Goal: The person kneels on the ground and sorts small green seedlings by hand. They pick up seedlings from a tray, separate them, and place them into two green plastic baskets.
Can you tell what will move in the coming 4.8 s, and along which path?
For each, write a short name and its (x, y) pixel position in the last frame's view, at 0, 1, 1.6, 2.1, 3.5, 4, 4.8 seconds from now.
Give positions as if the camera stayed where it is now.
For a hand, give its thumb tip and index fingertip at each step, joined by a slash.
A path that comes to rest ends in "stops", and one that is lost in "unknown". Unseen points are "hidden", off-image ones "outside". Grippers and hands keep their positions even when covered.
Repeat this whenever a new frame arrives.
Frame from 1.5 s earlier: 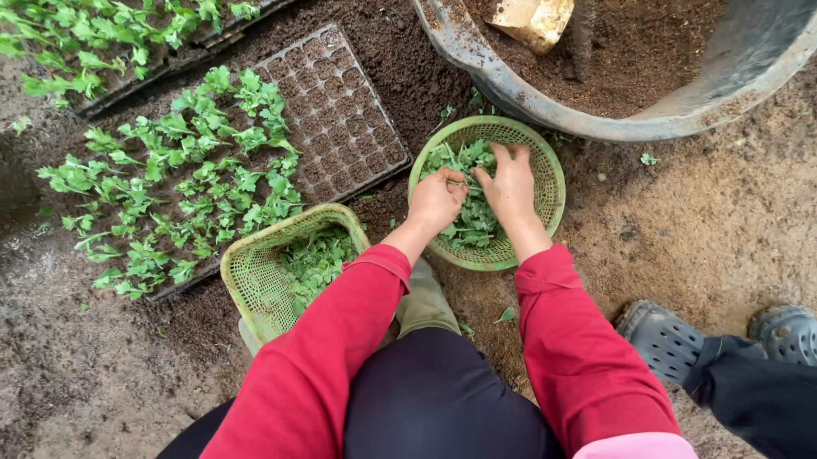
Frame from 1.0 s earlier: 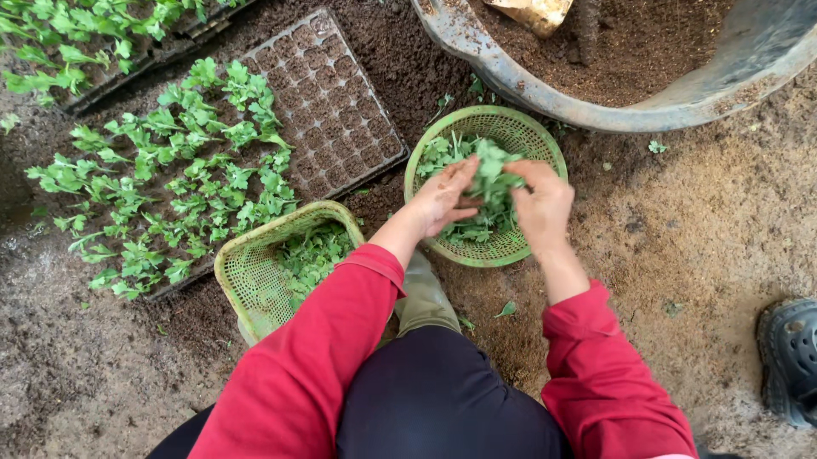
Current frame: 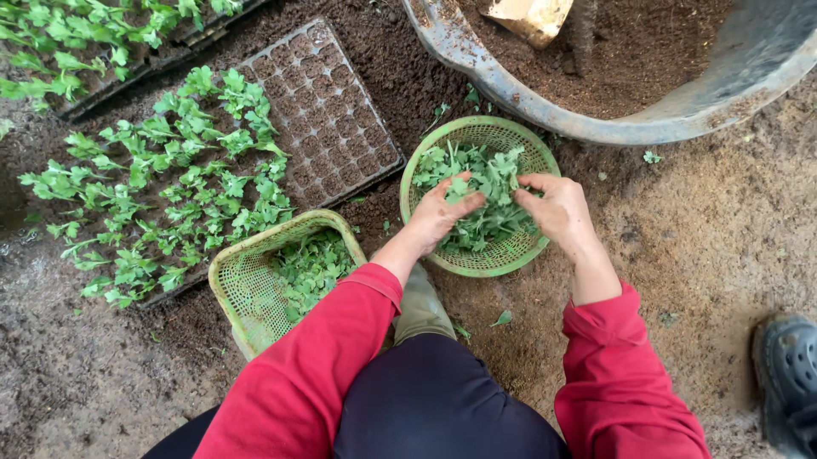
bunch of green seedlings: (488, 182) (412, 177) (105, 181) (181, 227) (173, 229) (196, 217) (187, 223)
leafy green seedling: hidden hidden (220, 153) (182, 207) (279, 153) (199, 181) (199, 181)
left hand: (484, 192)/(468, 177) (422, 150)/(429, 152) (109, 152)/(140, 166) (174, 216)/(186, 213) (164, 208)/(204, 209) (190, 215)/(200, 216) (202, 239)/(189, 216)
right hand: (518, 192)/(518, 182) (433, 203)/(433, 192) (258, 161)/(259, 154) (210, 208)/(212, 199) (293, 171)/(295, 168) (218, 185)/(212, 167) (232, 202)/(227, 198)

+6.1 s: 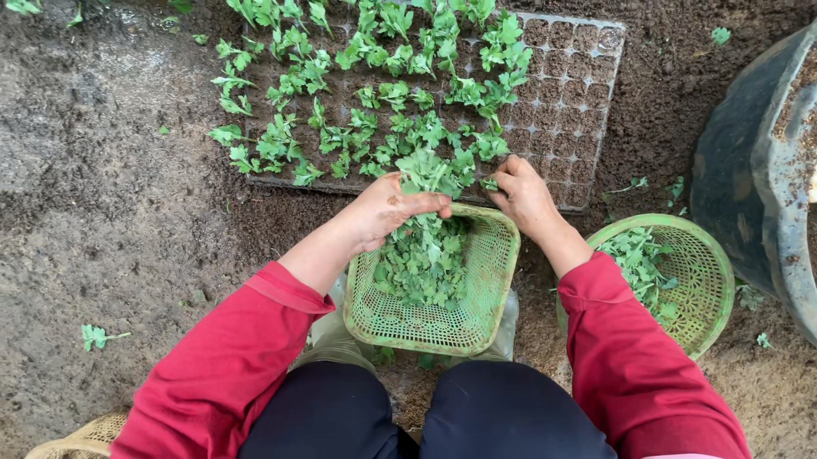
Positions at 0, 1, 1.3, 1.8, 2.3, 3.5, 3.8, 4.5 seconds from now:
bunch of green seedlings: (428, 189) (443, 205) (442, 193) (439, 189) (438, 194) (436, 198) (445, 195) (439, 141)
small green seedling: hidden hidden hidden hidden hidden (459, 212) (467, 213) (584, 1)
left hand: (439, 198)/(432, 206) (460, 225)/(439, 179) (455, 201)/(458, 179) (459, 201)/(457, 183) (452, 210)/(450, 184) (432, 227)/(437, 200) (438, 234)/(436, 201) (454, 152)/(433, 176)
right hand: (491, 191)/(494, 184) (487, 206)/(476, 190) (494, 201)/(492, 184) (486, 208)/(484, 186) (478, 201)/(475, 188) (474, 222)/(472, 221) (485, 217)/(499, 198) (562, 21)/(564, 20)

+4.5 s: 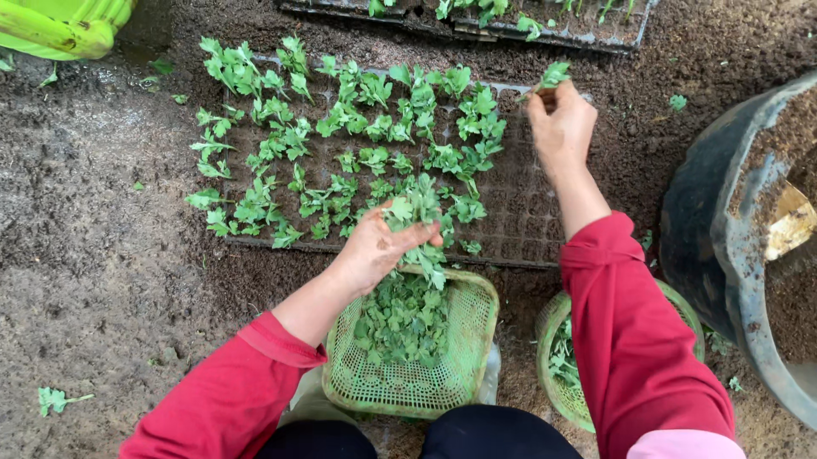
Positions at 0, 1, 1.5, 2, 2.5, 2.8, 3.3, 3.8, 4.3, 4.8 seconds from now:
bunch of green seedlings: (417, 217) (424, 231) (395, 229) (412, 231) (416, 222) (418, 239) (421, 246) (412, 276) (406, 253) (417, 248)
small green seedling: (553, 77) (513, 87) stops
small green seedling: hidden hidden (422, 274) (545, 112) (513, 125) stops
small green seedling: hidden hidden hidden hidden hidden (451, 265) (465, 274) (526, 151) (497, 151) (508, 159)
left hand: (432, 227)/(411, 251) (445, 225)/(428, 252) (414, 215)/(405, 250) (429, 228)/(376, 221) (441, 222)/(421, 234) (438, 231)/(423, 260) (449, 256)/(439, 263) (421, 293)/(425, 293) (418, 270)/(382, 262) (416, 259)/(417, 261)
right hand: (533, 95)/(535, 94) (454, 249)/(453, 235) (451, 291)/(444, 285) (528, 125)/(529, 119) (501, 142)/(519, 129) (453, 268)/(448, 262) (465, 275)/(463, 271) (520, 148)/(521, 147) (503, 151)/(507, 155) (431, 271)/(439, 255)

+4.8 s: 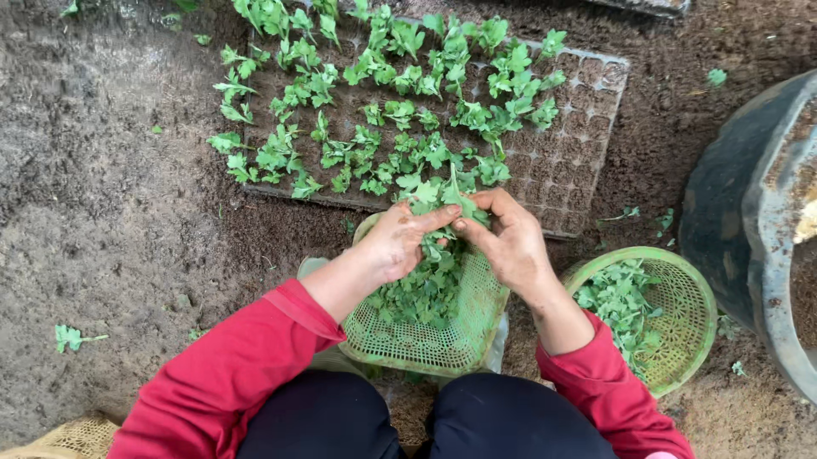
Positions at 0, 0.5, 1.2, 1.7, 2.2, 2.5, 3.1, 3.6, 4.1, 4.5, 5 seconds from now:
bunch of green seedlings: (442, 204) (441, 215) (453, 243) (458, 252) (417, 270) (455, 240) (439, 254) (432, 237) (424, 234) (419, 232) (427, 251)
small green seedling: hidden (468, 245) (495, 249) (505, 257) (516, 252) (506, 255) (513, 257) (554, 147) (537, 126) (545, 140) (545, 140)
small green seedling: hidden hidden hidden hidden hidden hidden hidden (494, 249) (486, 240) (501, 227) (531, 161)
left hand: (441, 214)/(440, 218) (462, 205)/(472, 210) (475, 261)/(477, 251) (484, 270)/(482, 248) (423, 292)/(422, 286) (492, 261)/(487, 245) (473, 271)/(472, 260) (461, 259)/(457, 258) (450, 249)/(451, 250) (454, 245)/(445, 262) (439, 270)/(447, 243)
right hand: (458, 224)/(466, 209) (486, 242)/(477, 245) (487, 249)/(481, 247) (492, 254)/(486, 256) (533, 250)/(523, 249) (499, 255)/(500, 251) (512, 256)/(507, 253) (553, 151)/(553, 146) (518, 141)/(528, 140) (514, 226)/(521, 225) (518, 169)/(527, 168)

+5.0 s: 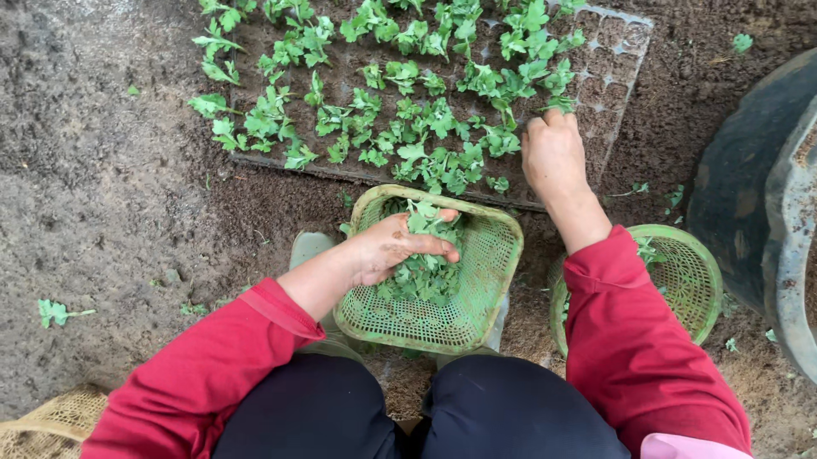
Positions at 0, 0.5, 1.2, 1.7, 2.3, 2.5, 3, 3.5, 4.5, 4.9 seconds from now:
bunch of green seedlings: (431, 226) (440, 236) (442, 256) (425, 244) (439, 248) (434, 234) (436, 241) (431, 237) (436, 234) (453, 229)
small green seedling: hidden hidden (463, 252) (551, 245) (490, 224) (565, 161) (526, 157) stops
small green seedling: hidden hidden hidden hidden hidden hidden hidden (473, 230) (554, 169) (507, 176)
left hand: (444, 247)/(452, 217) (472, 266)/(477, 225) (439, 269)/(447, 219) (408, 251)/(417, 213) (427, 266)/(438, 206) (446, 253)/(453, 213) (450, 264)/(457, 205) (440, 251)/(458, 218) (448, 240)/(453, 215) (457, 253)/(469, 206)
right hand: (526, 139)/(536, 137) (458, 242)/(454, 229) (457, 254)/(455, 240) (536, 249)/(531, 237) (515, 220)/(514, 224) (544, 176)/(557, 177) (520, 182)/(535, 159) (493, 217)/(487, 214) (541, 188)/(551, 188) (513, 186)/(518, 186)

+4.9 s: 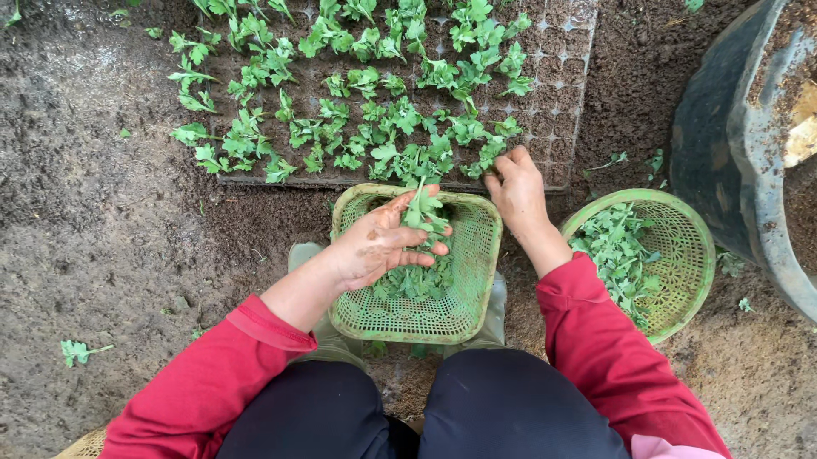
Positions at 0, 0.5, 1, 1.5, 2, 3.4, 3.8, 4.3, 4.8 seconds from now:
bunch of green seedlings: (423, 214) (434, 230) (448, 229) (448, 229) (427, 227) (428, 127) (438, 127) (458, 166) hidden
small green seedling: hidden hidden hidden (478, 226) (466, 219) outside outside stops
small green seedling: hidden hidden hidden hidden hidden hidden (455, 128) (487, 173) (568, 72)
left hand: (428, 236)/(437, 192) (439, 246)/(446, 185) (460, 249)/(462, 216) (456, 247)/(458, 213) (432, 222)/(436, 218) (426, 113)/(433, 115) (435, 105)/(432, 124) (482, 174)/(474, 164) (425, 239)/(420, 225)
right hand: (489, 173)/(495, 172) (454, 213)/(445, 202) (477, 227)/(469, 217) (478, 231)/(475, 211) (490, 231)/(485, 214) (529, 11)/(535, 12) (455, 142)/(460, 115) (483, 176)/(492, 174) (581, 71)/(574, 65)

